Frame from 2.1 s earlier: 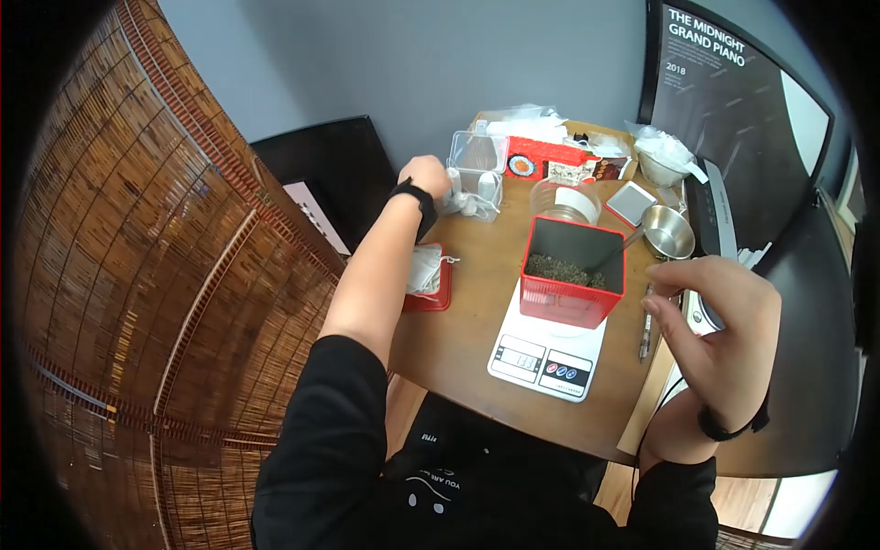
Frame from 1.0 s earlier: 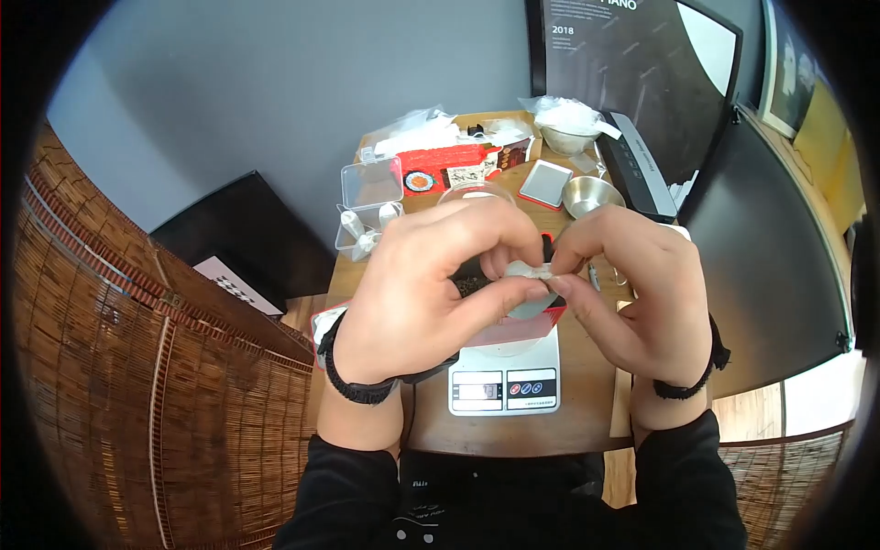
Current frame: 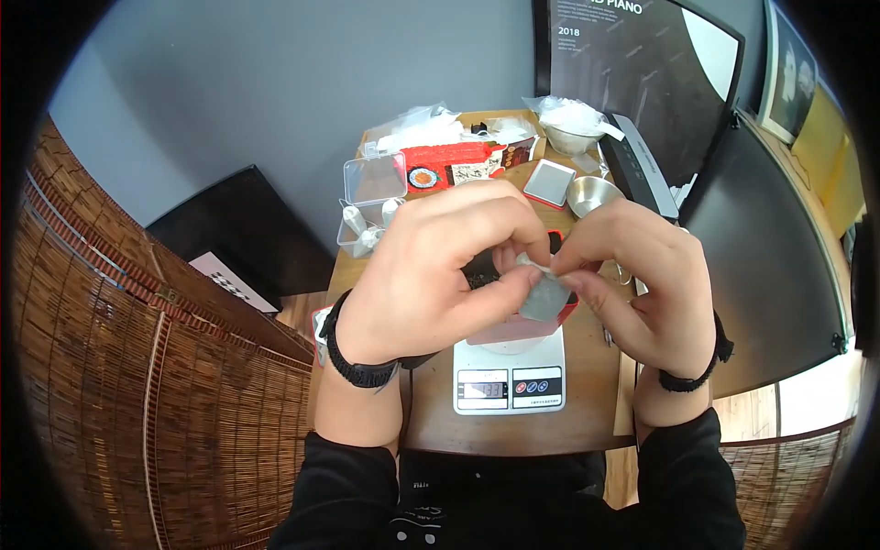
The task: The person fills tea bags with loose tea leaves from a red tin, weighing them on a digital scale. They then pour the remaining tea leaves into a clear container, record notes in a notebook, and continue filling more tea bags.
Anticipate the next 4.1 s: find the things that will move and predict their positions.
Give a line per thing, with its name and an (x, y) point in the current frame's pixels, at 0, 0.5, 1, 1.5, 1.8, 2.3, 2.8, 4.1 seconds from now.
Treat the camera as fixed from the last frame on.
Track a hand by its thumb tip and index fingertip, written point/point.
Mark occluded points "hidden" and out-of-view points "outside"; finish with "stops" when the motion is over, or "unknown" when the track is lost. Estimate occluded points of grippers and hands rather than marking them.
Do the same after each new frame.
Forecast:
white drawstring tea bag: (543, 290) (551, 324) (542, 343) (533, 348) (539, 357) (566, 348) (542, 328) (499, 261)
left hand: (525, 276)/(528, 257) (515, 311)/(517, 294) (531, 315)/(519, 300) (540, 325)/(519, 310) (526, 342)/(522, 330) (534, 346)/(522, 324) (533, 334)/(500, 306) (488, 268)/(495, 239)
right hand: (573, 277)/(579, 261) (559, 303)/(582, 284) (560, 320)/(581, 302) (564, 334)/(589, 313) (563, 350)/(587, 323) (552, 344)/(575, 311) (560, 325)/(582, 304) (564, 278)/(569, 264)

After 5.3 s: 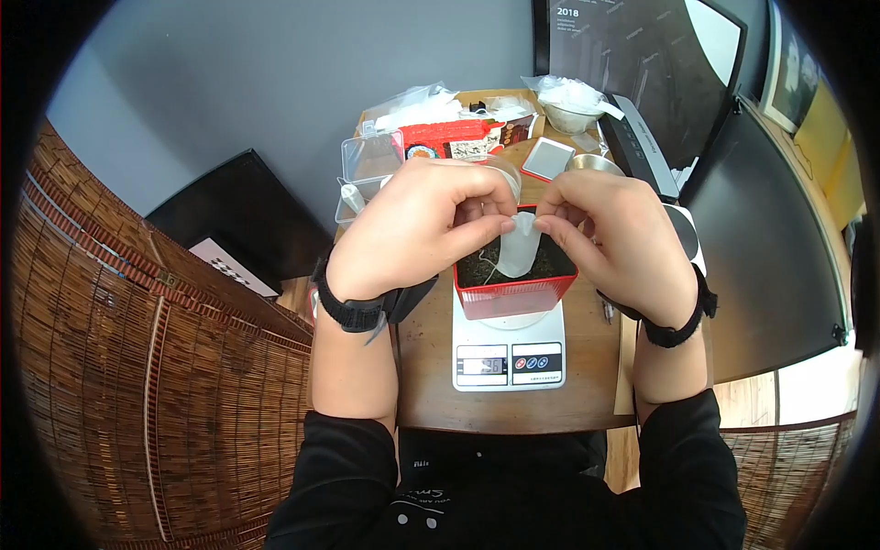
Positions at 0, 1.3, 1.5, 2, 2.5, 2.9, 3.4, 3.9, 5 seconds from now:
white drawstring tea bag: (518, 246) (527, 235) (518, 247) (520, 238) (516, 232) (514, 230) (518, 218) (518, 227) (506, 223)
left hand: (500, 227)/(498, 215) (503, 219)/(502, 209) (507, 215)/(491, 205) (504, 218)/(501, 207) (514, 212)/(500, 201) (508, 214)/(497, 202) (498, 208)/(497, 189) (527, 233)/(523, 207) (489, 203)/(494, 188)
right hand: (547, 224)/(554, 214) (550, 217)/(555, 207) (554, 213)/(555, 203) (549, 221)/(554, 212) (540, 233)/(534, 210) (536, 232)/(538, 210) (545, 226)/(527, 201) (536, 235)/(544, 209) (538, 228)/(518, 188)

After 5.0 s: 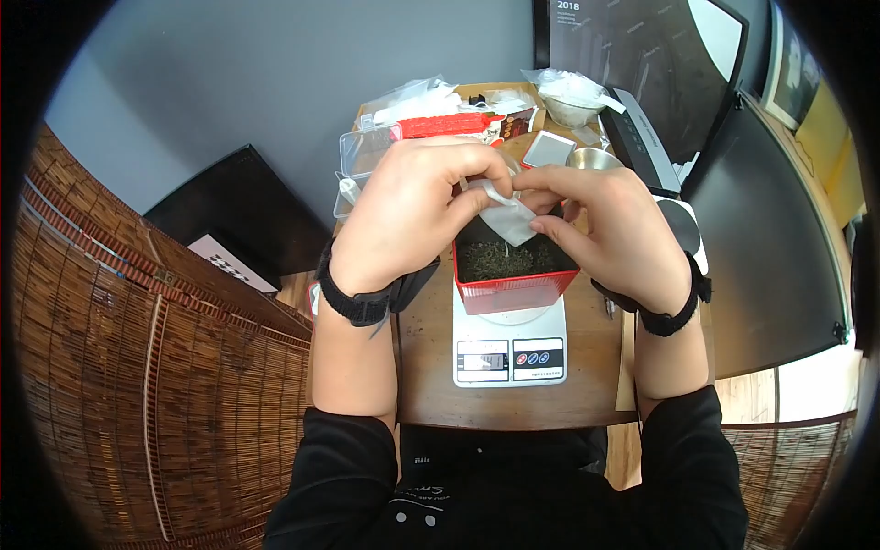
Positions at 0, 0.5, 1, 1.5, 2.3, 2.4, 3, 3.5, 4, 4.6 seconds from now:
white drawstring tea bag: (507, 217) (515, 221) (517, 222) (513, 226) (511, 225) (511, 229) (528, 211) (533, 199) (533, 212) (527, 209)
left hand: (490, 196)/(495, 182) (493, 199)/(496, 186) (494, 198)/(500, 188) (504, 203)/(507, 194) (509, 199)/(507, 189) (514, 198)/(511, 188) (512, 199)/(499, 192) (486, 204)/(490, 180) (510, 201)/(510, 192) (499, 203)/(512, 190)
right hand: (540, 222)/(519, 181) (551, 209)/(528, 183) (551, 215)/(533, 186) (557, 234)/(527, 173) (542, 238)/(517, 176) (540, 233)/(521, 179) (533, 220)/(545, 207) (539, 213)/(554, 206) (534, 225)/(547, 210) (542, 219)/(548, 209)

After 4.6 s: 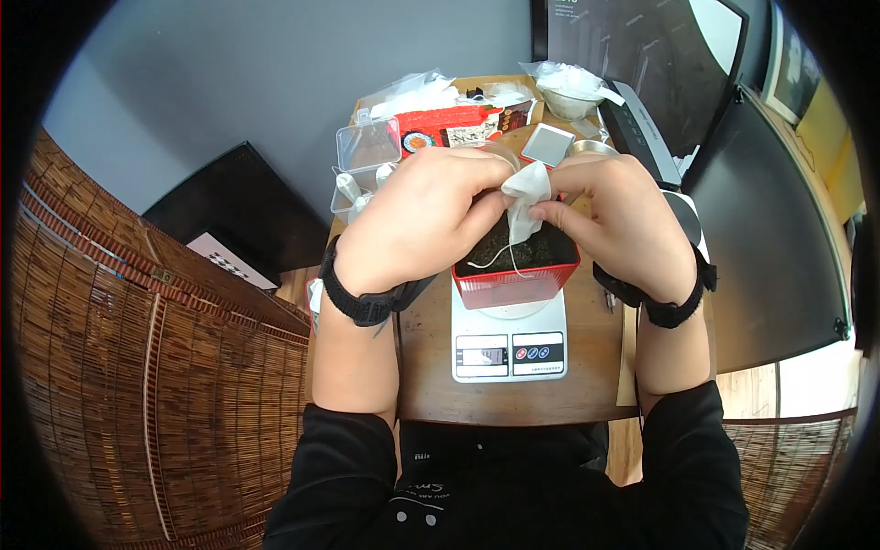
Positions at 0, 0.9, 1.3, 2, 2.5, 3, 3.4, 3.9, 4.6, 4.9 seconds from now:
white drawstring tea bag: (525, 201) (523, 206) (537, 193) (538, 200) (528, 199) (540, 189) (527, 185) (530, 193) (534, 182) (525, 191)
left hand: (496, 195)/(509, 182) (505, 227)/(480, 210) (497, 212)/(495, 194) (505, 213)/(505, 192) (493, 196)/(493, 181) (515, 210)/(488, 202) (506, 205)/(487, 200) (504, 211)/(494, 192) (512, 172)/(505, 165) (513, 154)/(507, 157)
right hand: (540, 211)/(547, 201) (545, 207)/(533, 173) (558, 187)/(551, 171) (569, 194)/(552, 181) (556, 196)/(550, 181) (544, 191)/(554, 171) (545, 183)/(545, 161) (546, 203)/(539, 182) (532, 199)/(557, 196) (531, 192)/(558, 200)

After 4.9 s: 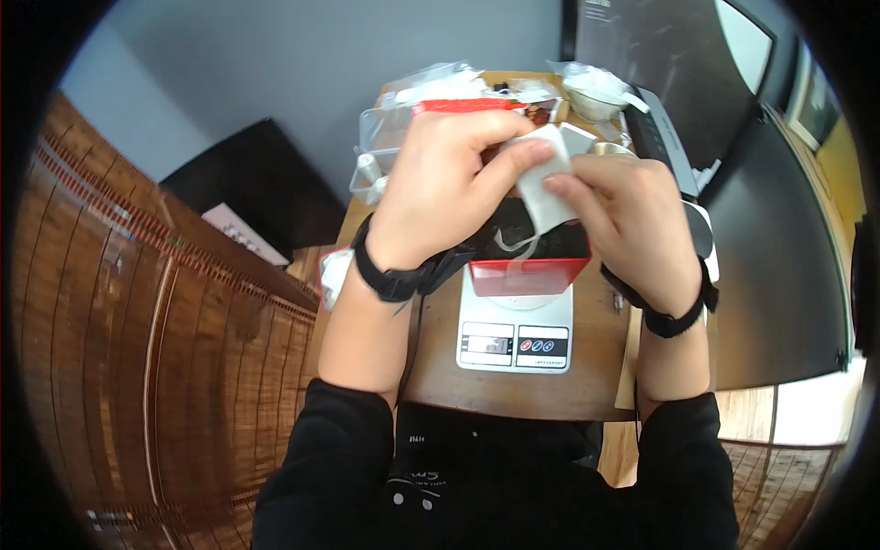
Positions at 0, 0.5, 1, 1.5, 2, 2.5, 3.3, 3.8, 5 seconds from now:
white drawstring tea bag: (545, 179) (321, 247) (355, 285) (348, 284) (348, 284) (348, 284) (348, 284) (348, 284) hidden
white drawstring tea bag: hidden (375, 193) (375, 193) (375, 193) (375, 192) (373, 186) (445, 124) (579, 235) (555, 246)
left hand: (536, 146)/(529, 148) (325, 214)/(326, 212) (354, 293)/(359, 277) (341, 262)/(346, 250) (382, 182)/(370, 177) (365, 165)/(363, 162) (428, 114)/(416, 111) (569, 200)/(572, 177) (540, 233)/(533, 209)
right hand: (550, 184)/(575, 194) (623, 183)/(628, 154) (637, 201)/(643, 172) (648, 226)/(654, 194) (669, 246)/(675, 215) (664, 238)/(671, 210) (622, 220)/(624, 180) (611, 216)/(607, 189) (571, 214)/(583, 198)

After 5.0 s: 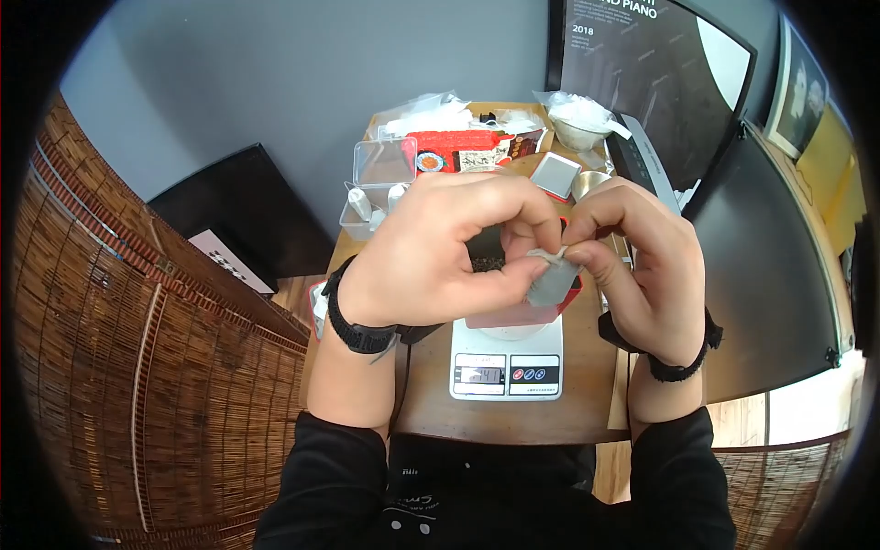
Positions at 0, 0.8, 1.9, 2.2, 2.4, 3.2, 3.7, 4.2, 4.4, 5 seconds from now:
white drawstring tea bag: (551, 279) (552, 281) (551, 288) (537, 294) (526, 285) (539, 308) (511, 324) (553, 306) (541, 300) (547, 300)
left hand: (538, 268)/(532, 245) (519, 267)/(529, 242) (517, 280)/(521, 258) (506, 271)/(522, 254) (501, 259)/(515, 246) (512, 288)/(513, 273) (518, 291)/(520, 275) (519, 316)/(516, 292) (510, 303)/(513, 287) (525, 295)/(522, 284)
right hand: (567, 249)/(579, 234) (559, 247)/(574, 230) (562, 264)/(571, 247) (559, 273)/(565, 261) (558, 273)/(565, 261) (549, 294)/(569, 265) (549, 319)/(569, 290) (552, 308)/(577, 279) stops

